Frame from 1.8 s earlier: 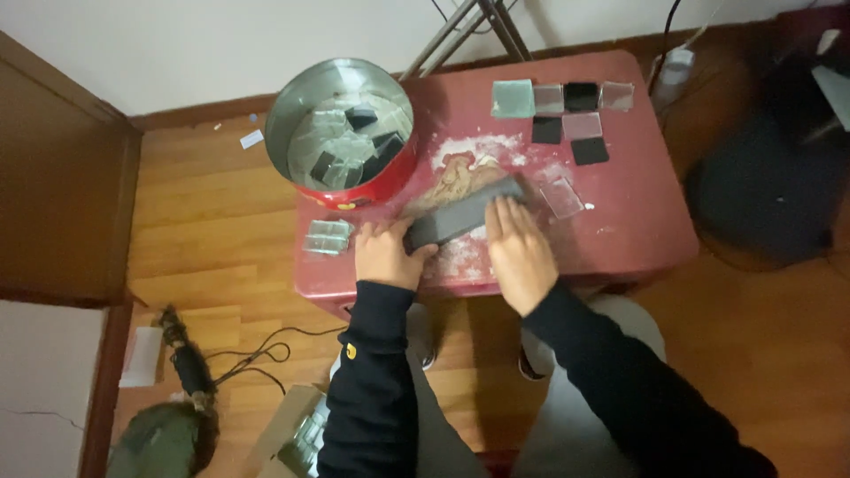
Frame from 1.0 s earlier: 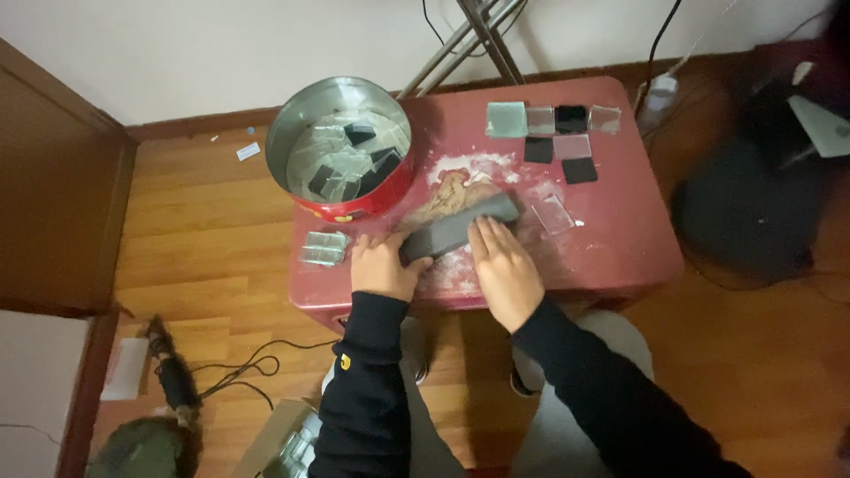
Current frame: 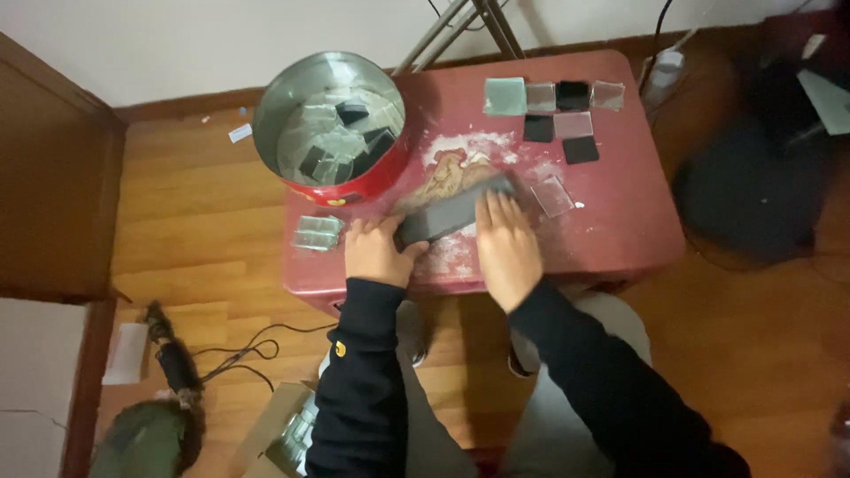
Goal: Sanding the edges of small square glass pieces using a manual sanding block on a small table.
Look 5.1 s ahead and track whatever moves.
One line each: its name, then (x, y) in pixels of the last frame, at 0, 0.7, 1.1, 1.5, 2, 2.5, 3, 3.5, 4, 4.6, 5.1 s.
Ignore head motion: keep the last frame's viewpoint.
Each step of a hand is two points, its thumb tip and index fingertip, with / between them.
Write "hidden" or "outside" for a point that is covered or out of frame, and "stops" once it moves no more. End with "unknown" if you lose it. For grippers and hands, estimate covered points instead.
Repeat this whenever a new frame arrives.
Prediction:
right hand: (486, 216)/(480, 196) (490, 205)/(485, 185) (490, 224)/(480, 201) (485, 209)/(478, 186) (485, 217)/(477, 187) (480, 219)/(472, 198) (470, 224)/(461, 203) (465, 234)/(456, 212) (457, 234)/(447, 213) stops

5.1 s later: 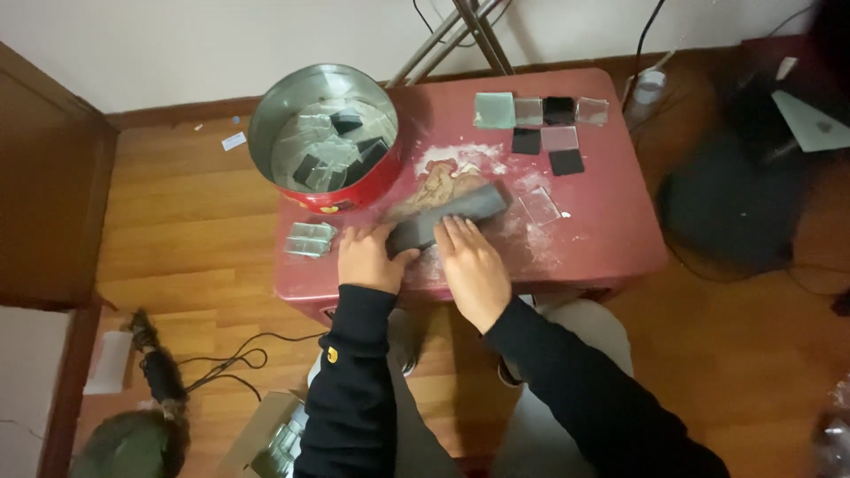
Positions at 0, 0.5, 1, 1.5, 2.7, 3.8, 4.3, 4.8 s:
small clear glass square: hidden hidden (502, 190) (423, 231) hidden hidden hidden hidden
right hand: (447, 242)/(436, 220) (472, 222)/(456, 196) (522, 186)/(511, 173) (429, 247)/(409, 234) (425, 240)/(416, 224) stops

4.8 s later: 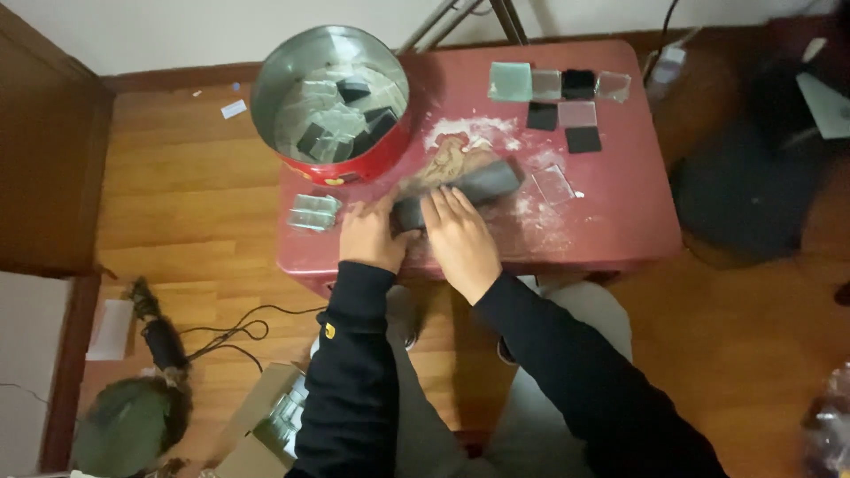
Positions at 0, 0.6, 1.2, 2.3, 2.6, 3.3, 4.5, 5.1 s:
small clear glass square: hidden hidden hidden (469, 203) (447, 213) (448, 225) (448, 227) (456, 240)
left hand: (414, 238)/(395, 188) (413, 235)/(390, 186) (414, 234)/(388, 182) (438, 225)/(430, 198) (447, 233)/(437, 206) (420, 216)/(426, 212) (437, 233)/(433, 220) (451, 243)/(447, 226)
right hand: (433, 212)/(425, 196) (437, 218)/(433, 205) (436, 228)/(429, 213) (485, 201)/(482, 193) (459, 220)/(455, 215) (458, 221)/(454, 215) (460, 225)/(451, 218) (463, 225)/(450, 210)

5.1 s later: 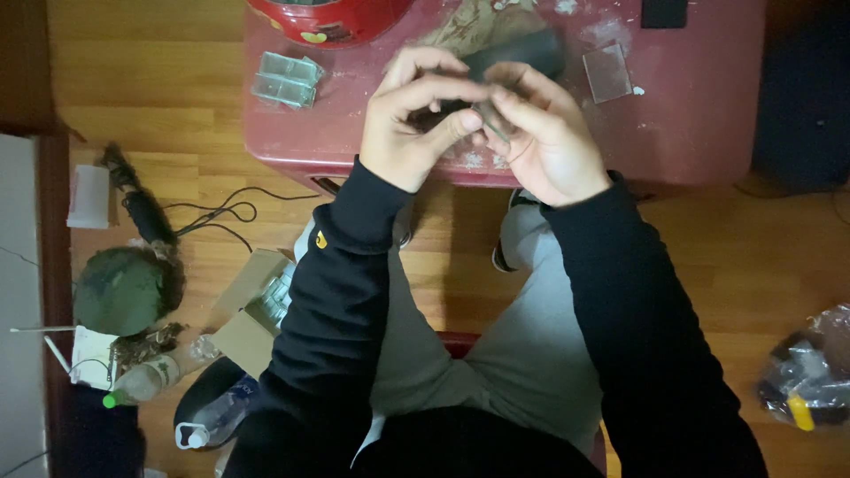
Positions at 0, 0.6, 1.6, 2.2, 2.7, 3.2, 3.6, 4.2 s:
small clear glass square: (490, 119) (473, 101) (487, 93) (476, 81) (480, 92) (477, 95) (480, 91) (487, 91)
left hand: (484, 123)/(482, 97) (463, 95)/(463, 73) (479, 110)/(472, 96) (463, 99)/(463, 85) (470, 106)/(464, 95) (470, 106)/(464, 95) (468, 95)/(469, 82) (472, 100)/(467, 93)
right hand: (503, 98)/(487, 74) (485, 101)/(488, 87) (504, 85)/(496, 82) (485, 80)/(484, 40) (483, 90)/(487, 58) (490, 88)/(489, 78) (496, 81)/(489, 82) (545, 63)/(530, 47)

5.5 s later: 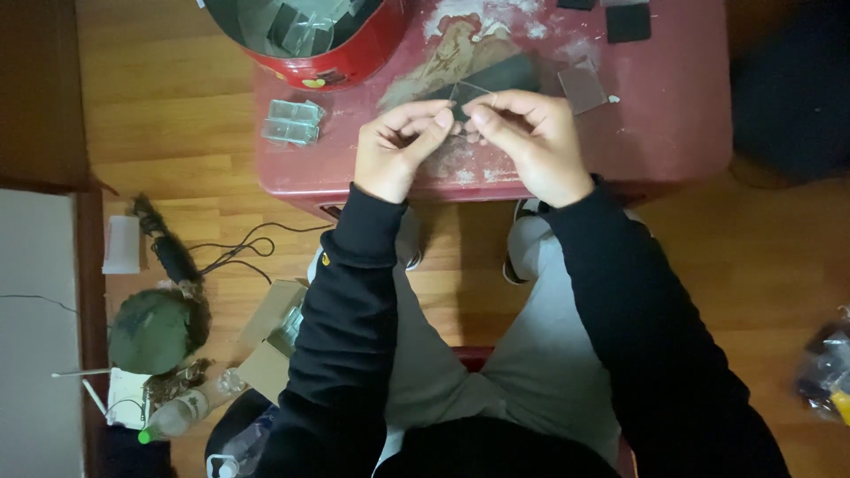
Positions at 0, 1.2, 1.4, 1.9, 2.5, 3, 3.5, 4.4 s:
small clear glass square: (469, 102) (460, 112) (457, 105) (478, 76) hidden hidden hidden hidden
left hand: (456, 117)/(452, 103) (443, 118)/(445, 117) (453, 108)/(453, 101) (453, 127)/(426, 71) (453, 119)/(438, 74) stops
right hand: (475, 112)/(467, 116) (469, 129)/(459, 129) (464, 124)/(461, 107) (481, 109)/(466, 77) (499, 88)/(489, 56) (504, 86)/(493, 57) (504, 79)/(492, 54) (495, 79)/(486, 50)

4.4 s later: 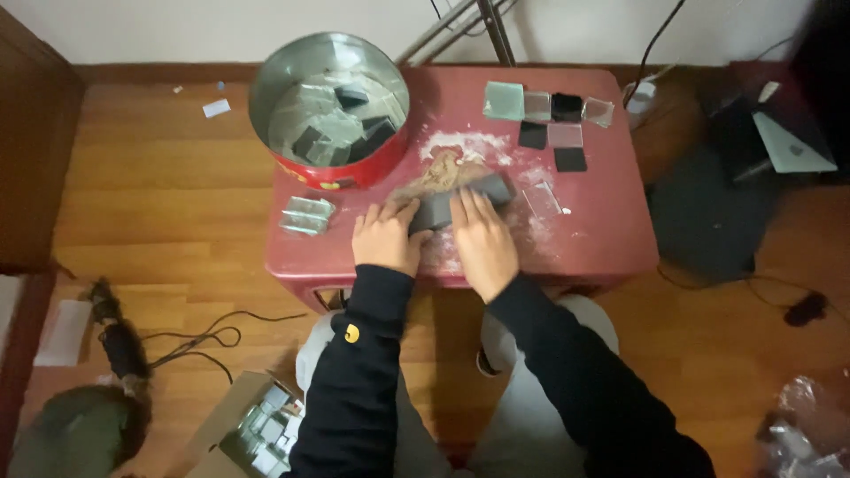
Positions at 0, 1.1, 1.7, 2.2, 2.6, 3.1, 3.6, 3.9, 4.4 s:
right hand: (460, 212)/(453, 193) (461, 212)/(455, 188) (473, 216)/(465, 195) (477, 212)/(472, 194) stops

